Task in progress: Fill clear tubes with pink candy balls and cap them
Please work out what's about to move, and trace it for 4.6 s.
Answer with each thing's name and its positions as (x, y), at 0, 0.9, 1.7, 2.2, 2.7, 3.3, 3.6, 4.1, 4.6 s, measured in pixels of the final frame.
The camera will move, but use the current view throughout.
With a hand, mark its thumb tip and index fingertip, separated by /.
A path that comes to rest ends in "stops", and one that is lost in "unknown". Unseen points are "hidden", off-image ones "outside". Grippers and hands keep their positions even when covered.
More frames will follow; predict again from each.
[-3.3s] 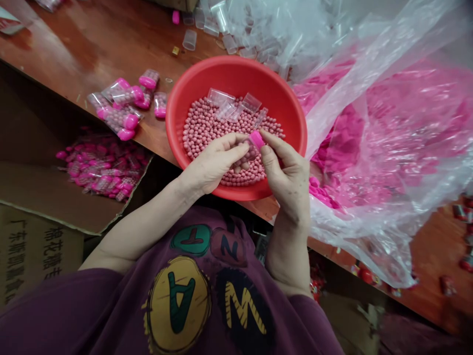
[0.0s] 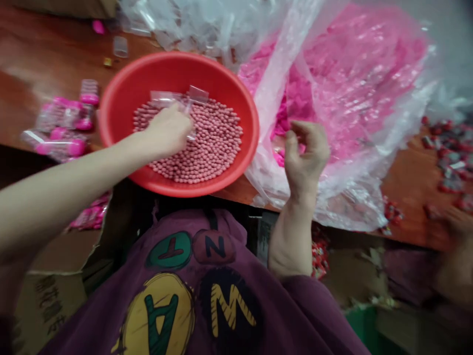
clear plastic tube: hidden (209, 137) (191, 146) (193, 141) stops
pink flip cap: hidden hidden (198, 136) (219, 126) (190, 127) stops

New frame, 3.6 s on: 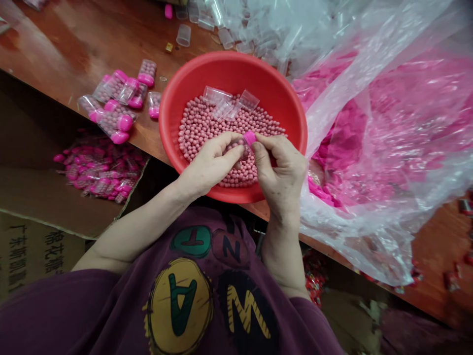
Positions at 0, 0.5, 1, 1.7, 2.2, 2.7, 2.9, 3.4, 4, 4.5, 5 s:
clear plastic tube: (239, 147) (241, 146) (241, 149) (242, 148) (237, 150) (237, 151) (239, 152) (242, 162) (240, 155) (242, 157) (236, 157)
pink flip cap: (250, 138) (252, 139) (251, 139) (254, 143) (249, 144) (249, 145) (253, 147) (247, 154) (245, 148) (248, 150) (240, 150)
left hand: (245, 146)/(250, 148) (246, 142)/(250, 141) (249, 142)/(250, 145) (249, 147)/(250, 146) (249, 160)/(249, 148) (249, 161)/(247, 150) (250, 163)/(247, 152) (241, 168)/(235, 164) (247, 164)/(238, 159) (244, 167)/(236, 161) (239, 165)/(235, 159)
right hand: (256, 144)/(245, 140) (257, 145)/(248, 139) (256, 144)/(249, 136) (259, 149)/(251, 142) (254, 147)/(247, 142) (252, 153)/(245, 148) (256, 152)/(250, 147) (253, 161)/(246, 156) (255, 150)/(244, 147) (254, 154)/(246, 152) (250, 163)/(239, 152)

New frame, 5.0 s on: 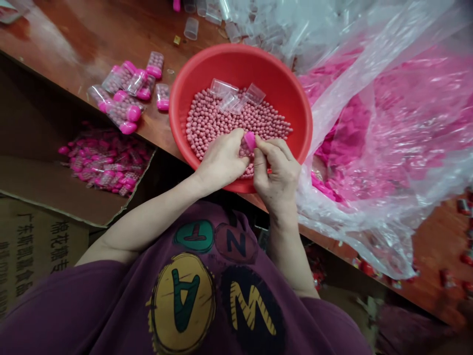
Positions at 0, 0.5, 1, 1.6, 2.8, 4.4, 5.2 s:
clear plastic tube: (245, 148) (251, 151) (250, 149) (252, 149) hidden hidden (156, 99)
pink flip cap: (250, 140) (265, 146) (258, 141) (260, 141) hidden hidden (157, 88)
clear plastic tube: hidden hidden hidden hidden (241, 104) hidden (251, 142)
left hand: (247, 157)/(244, 150) (270, 155)/(263, 159) (267, 151)/(258, 155) (263, 152)/(268, 148) unknown
right hand: (260, 152)/(249, 142) (289, 142)/(297, 120) (238, 161)/(259, 125) (239, 158)/(262, 127) (246, 112)/(241, 104) (329, 115)/(313, 110) (259, 139)/(259, 125)

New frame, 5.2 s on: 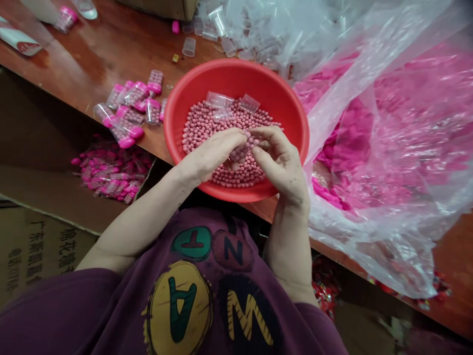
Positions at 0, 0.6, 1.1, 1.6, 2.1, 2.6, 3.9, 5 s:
clear plastic tube: (241, 151) (239, 152) (240, 156) (241, 152) (236, 152) (238, 155) (235, 139) (236, 141)
left hand: (248, 138)/(249, 148) (253, 118)/(244, 152) (256, 128)/(243, 154) (258, 119)/(245, 152) (256, 125)/(253, 146) (243, 145)/(245, 149) (235, 146)/(247, 130) (249, 145)/(251, 139)
right hand: (248, 148)/(248, 134) (240, 163)/(250, 147) (235, 165)/(250, 152) (239, 158)/(250, 152) (311, 128)/(305, 133) (315, 179)/(314, 174) unknown

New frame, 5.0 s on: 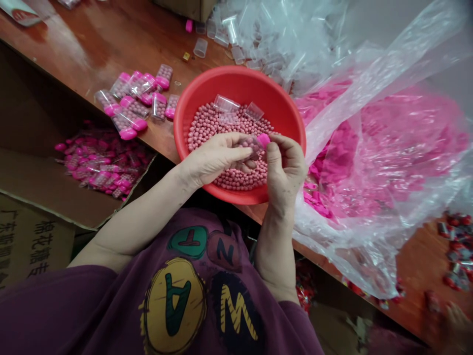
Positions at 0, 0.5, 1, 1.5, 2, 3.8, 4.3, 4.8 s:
clear plastic tube: (251, 147) (248, 150) (252, 149) (244, 148) (247, 149) (156, 103) stops
pink flip cap: (263, 141) (255, 141) (261, 140) (252, 141) (259, 146) (156, 91) stops
clear plastic tube: hidden hidden hidden hidden hidden (242, 138) (237, 111) (240, 121)
left hand: (257, 151)/(259, 145) (254, 146)/(257, 147) (259, 148)/(259, 148) (257, 144)/(251, 147) (255, 151)/(256, 152) (228, 133)/(247, 130) (238, 135)/(232, 137) unknown
right hand: (272, 141)/(267, 137) (264, 146)/(255, 142) (269, 145)/(260, 143) (260, 154)/(250, 140) (239, 163)/(254, 137) (237, 121)/(239, 114) (355, 179)/(344, 176) (310, 188)/(306, 178)

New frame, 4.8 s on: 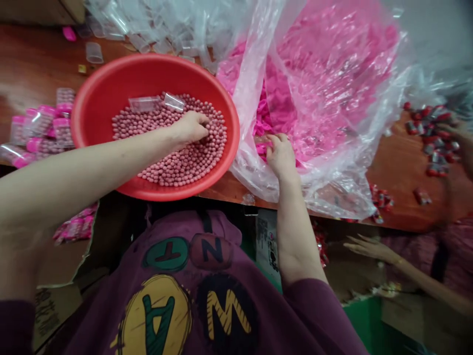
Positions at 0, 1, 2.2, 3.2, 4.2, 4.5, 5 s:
clear plastic tube: (155, 113) (163, 139) (164, 136) (168, 161) (171, 148) (167, 143) (165, 138)
pink flip cap: hidden (161, 125) (173, 113) (185, 152) (175, 137) (171, 134) (170, 133)
right hand: (270, 146)/(264, 138) (166, 127)/(163, 119) (176, 118)/(174, 109) (185, 103)/(164, 118) (172, 161)/(169, 123) (173, 160)/(162, 118) (166, 159)/(160, 117)

